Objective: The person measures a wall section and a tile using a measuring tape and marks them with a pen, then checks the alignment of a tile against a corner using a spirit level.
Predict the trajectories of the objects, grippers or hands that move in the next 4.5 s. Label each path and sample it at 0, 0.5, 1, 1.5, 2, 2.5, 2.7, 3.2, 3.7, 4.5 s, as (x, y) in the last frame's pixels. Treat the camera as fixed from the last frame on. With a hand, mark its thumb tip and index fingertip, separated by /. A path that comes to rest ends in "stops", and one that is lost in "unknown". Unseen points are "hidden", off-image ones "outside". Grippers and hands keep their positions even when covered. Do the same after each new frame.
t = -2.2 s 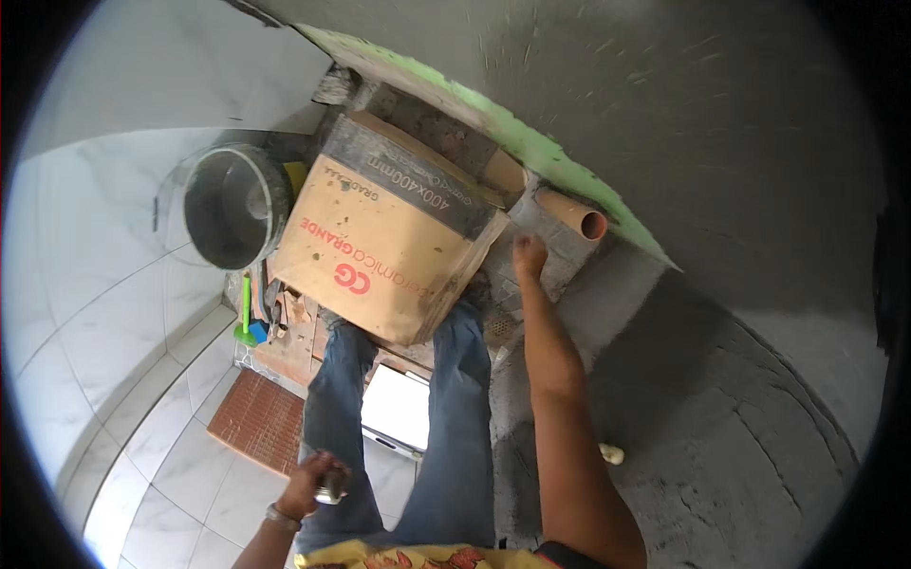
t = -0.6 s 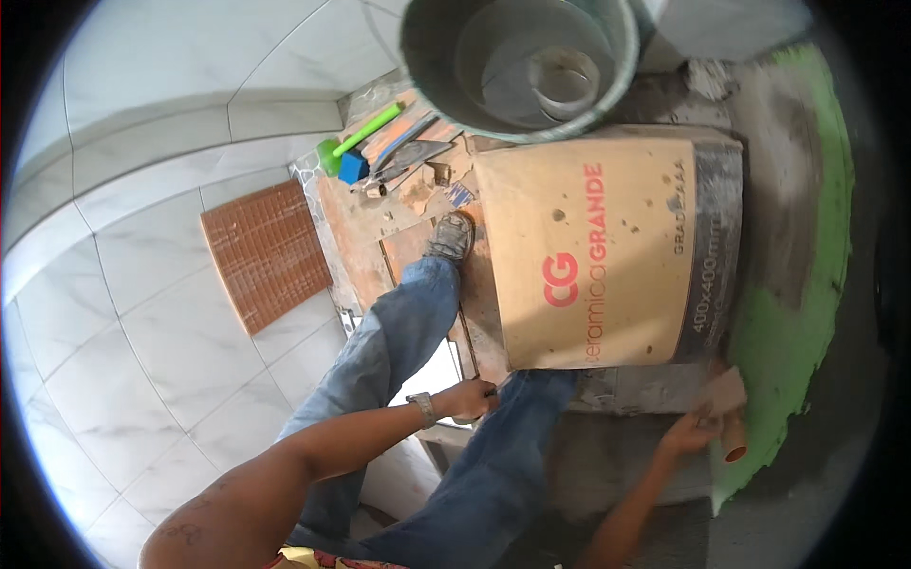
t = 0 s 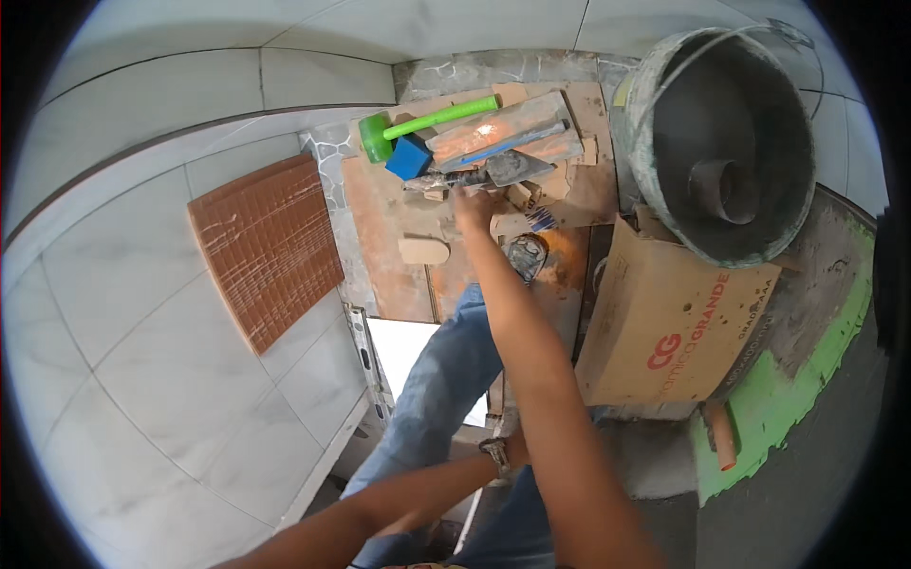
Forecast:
tape measure with green blade: hidden hidden (519, 419) (626, 411) (638, 407) (639, 407) (640, 404) (635, 405) (651, 400) (648, 400)
blue pen: hidden hidden (536, 408) (648, 381) (660, 374) (661, 371) (662, 369) (658, 376) (672, 363) (670, 362)
metal trowel: (487, 174) (557, 240) (658, 334) (702, 384) (718, 377) (731, 366) (748, 313) (757, 287) (759, 310) (768, 265)
Ceramica Grande cardboard box: (680, 324) (680, 324) (680, 324) (693, 316) (698, 318) (701, 311) (700, 308) (701, 305) stops
left hand: (556, 458)/(553, 446) (549, 437)/(543, 422) (533, 422)/(520, 421) (645, 399)/(637, 402) (654, 391)/(646, 401) (658, 388)/(648, 401) (657, 389)/(647, 401) (655, 394)/(645, 402) (668, 376)/(662, 389) (669, 381)/(664, 392)
right hand: (457, 189)/(479, 181) (462, 243)/(453, 248) (707, 449)/(702, 435) (687, 367)/(683, 366) (701, 363)/(705, 360) (718, 356)/(711, 350) (730, 326)/(722, 323) (746, 299)/(738, 299) (745, 310)/(734, 311) (756, 274)/(755, 275)

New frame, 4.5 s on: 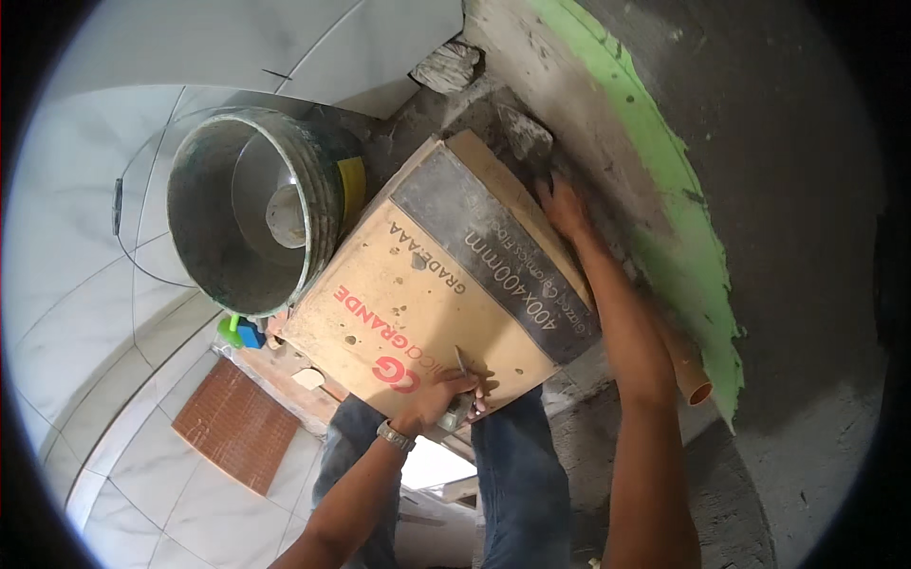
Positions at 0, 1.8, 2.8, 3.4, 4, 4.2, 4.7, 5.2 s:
metal trowel: (534, 154) (527, 153) (561, 175) (581, 222) (596, 264) (590, 286) (573, 334) (595, 316)
Ceramica Grande cardboard box: (441, 287) (441, 291) (441, 287) (451, 292) (455, 292) (463, 291) (455, 291) (451, 293)
right hand: (536, 176)/(552, 171) (525, 177)/(528, 175) (558, 207)/(567, 199) (576, 256)/(586, 240) (592, 269)/(599, 250) (588, 291)/(594, 275) (574, 329)/(585, 319) (579, 327)/(590, 327)

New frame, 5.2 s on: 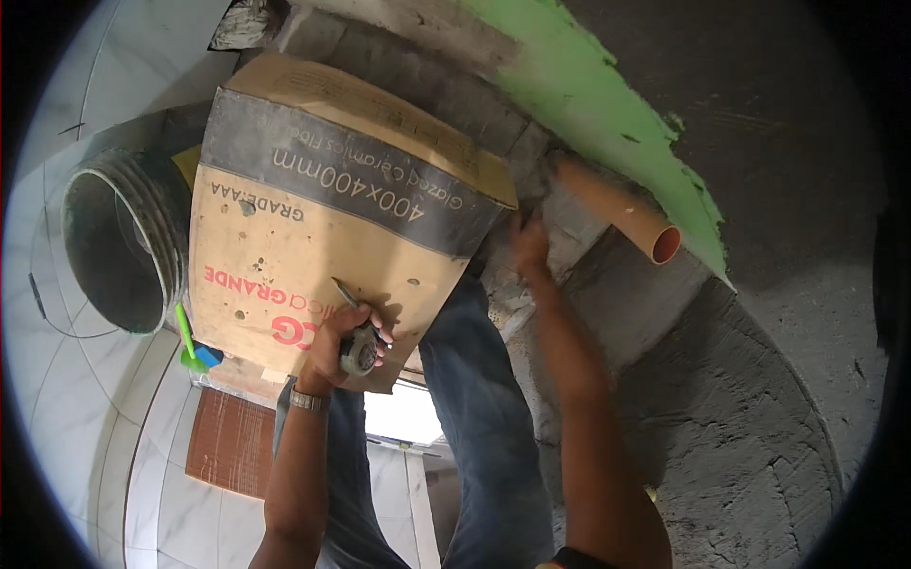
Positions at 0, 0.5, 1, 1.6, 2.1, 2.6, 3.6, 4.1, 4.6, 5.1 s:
tape measure with green blade: (360, 350) (382, 364) (415, 563) (384, 498) (239, 467) (331, 518) (204, 373) (220, 390) (381, 243) outside
blue pen: (347, 294) (373, 310) hidden hidden hidden hidden hidden (163, 380) (609, 267) (692, 240)
metal trowel: (530, 199) (576, 264) (522, 350) (274, 362) (195, 327) hidden hidden hidden hidden hidden
left hand: (365, 305)/(378, 323) (387, 335)/(392, 339) outside/(417, 568) (403, 513)/(411, 503) (263, 486)/(278, 473) (360, 535)/(360, 523) (146, 387)/(153, 339) (220, 436)/(205, 376) (425, 207)/(449, 125) outside
right hand: (514, 217)/(529, 213) (545, 294)/(560, 288) (498, 380)/(522, 373) (300, 397)/(298, 373) (201, 316)/(202, 300) (177, 342)/(171, 325) (176, 485)/(167, 467) (195, 397)/(190, 325) (620, 329)/(645, 271) (742, 242)/(737, 243)

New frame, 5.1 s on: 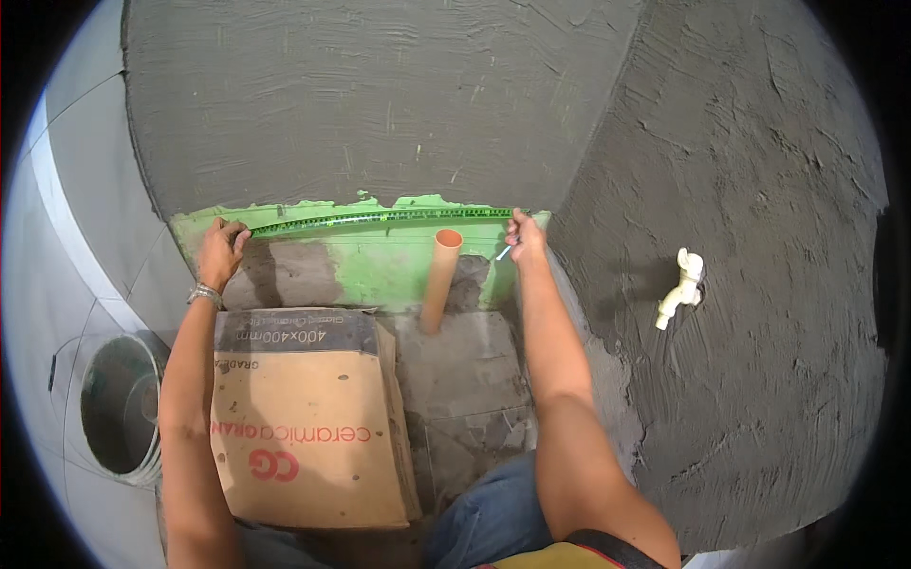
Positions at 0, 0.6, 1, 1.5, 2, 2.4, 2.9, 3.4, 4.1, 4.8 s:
tape measure with green blade: (232, 233) (270, 230) (291, 251) (290, 261) (285, 247) (287, 243) (287, 241) (283, 253) (289, 242) (298, 245)
blue pen: (504, 252) (487, 270) (497, 276) (496, 286) (448, 284) (394, 283) (369, 260) (337, 241) (357, 249) (408, 246)
left hand: (246, 238)/(243, 235) (279, 233)/(274, 228) (300, 250)/(298, 247) (302, 253)/(301, 250) (299, 246)/(296, 241) (296, 244)/(293, 240) (299, 241)/(295, 237) (294, 255)/(290, 250) (301, 243)/(297, 240) (308, 244)/(305, 242)
right hand: (511, 211)/(511, 215) (493, 234)/(492, 236) (502, 241)/(501, 244) (500, 249)/(496, 253) (431, 201)/(419, 193) (364, 269)/(351, 268) (365, 271)/(359, 269) (318, 248)/(322, 264) (345, 263)/(350, 270) (398, 247)/(399, 238)

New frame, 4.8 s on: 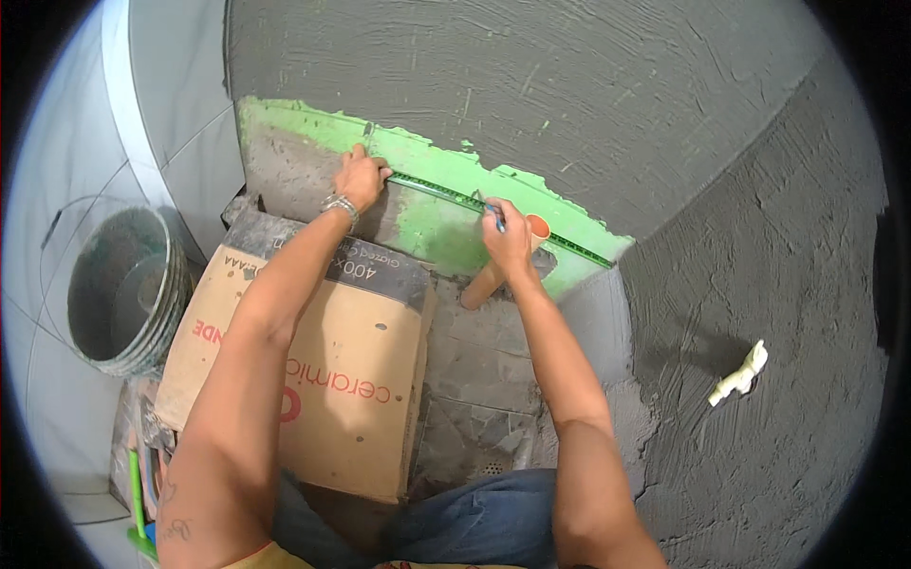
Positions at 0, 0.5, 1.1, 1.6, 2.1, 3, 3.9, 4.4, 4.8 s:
tape measure with green blade: (376, 169) (377, 170) (377, 170) (378, 171) (379, 172) (331, 165) (247, 161) (274, 149) (264, 149)
blue pen: (497, 216) (493, 206) (491, 198) (492, 198) (490, 201) (462, 276) (399, 234) (382, 231) (380, 232)
left hand: (388, 172)/(384, 169) (391, 175)/(386, 171) (389, 174)/(385, 171) (390, 174)/(386, 171) (391, 174)/(387, 171) (342, 171)/(337, 166) (260, 165)/(257, 161) (286, 154)/(284, 148) (274, 155)/(272, 148)
right hand: (486, 212)/(490, 203) (482, 201)/(488, 200) (483, 195)/(481, 194) (483, 195)/(481, 195) (483, 195)/(481, 196) (444, 225)/(436, 233) (408, 183)/(405, 190) (398, 180)/(394, 185) (398, 181)/(394, 187)

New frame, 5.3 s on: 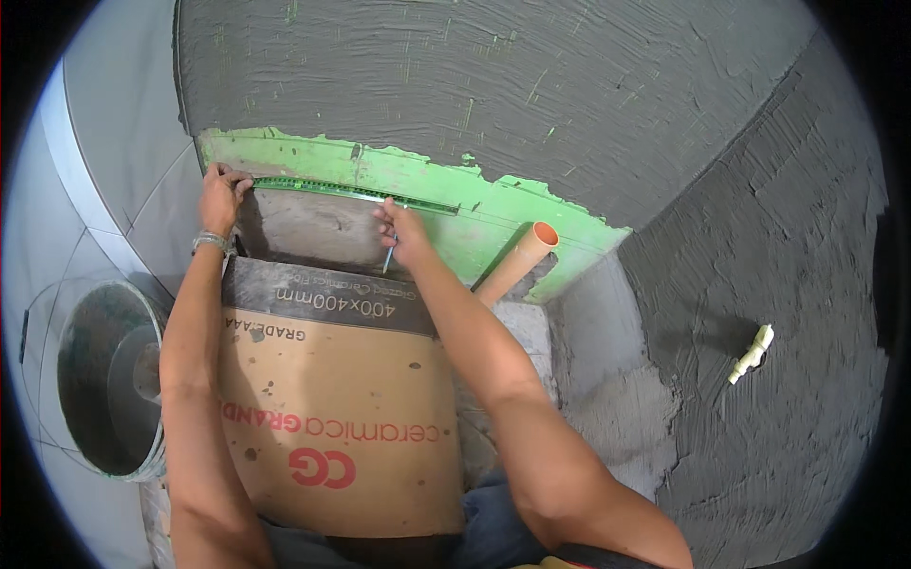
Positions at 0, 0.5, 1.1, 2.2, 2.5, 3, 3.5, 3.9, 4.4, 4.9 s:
tape measure with green blade: (236, 181) (230, 186) (249, 183) (250, 182) (241, 185) (240, 187) (238, 189) (230, 181) (226, 194) (219, 199)
blue pen: (389, 256) (381, 263) (337, 162) (295, 198) (300, 197) (288, 214) (273, 198) (267, 210) (264, 220) (267, 209)
right hand: (387, 199)/(383, 206) (357, 215)/(357, 238) (307, 160)/(307, 162) (294, 198)/(288, 188) (299, 200)/(298, 189) (270, 205)/(270, 193) (258, 201)/(255, 190) (257, 212)/(254, 201) (252, 219)/(250, 213) (260, 210)/(257, 198)

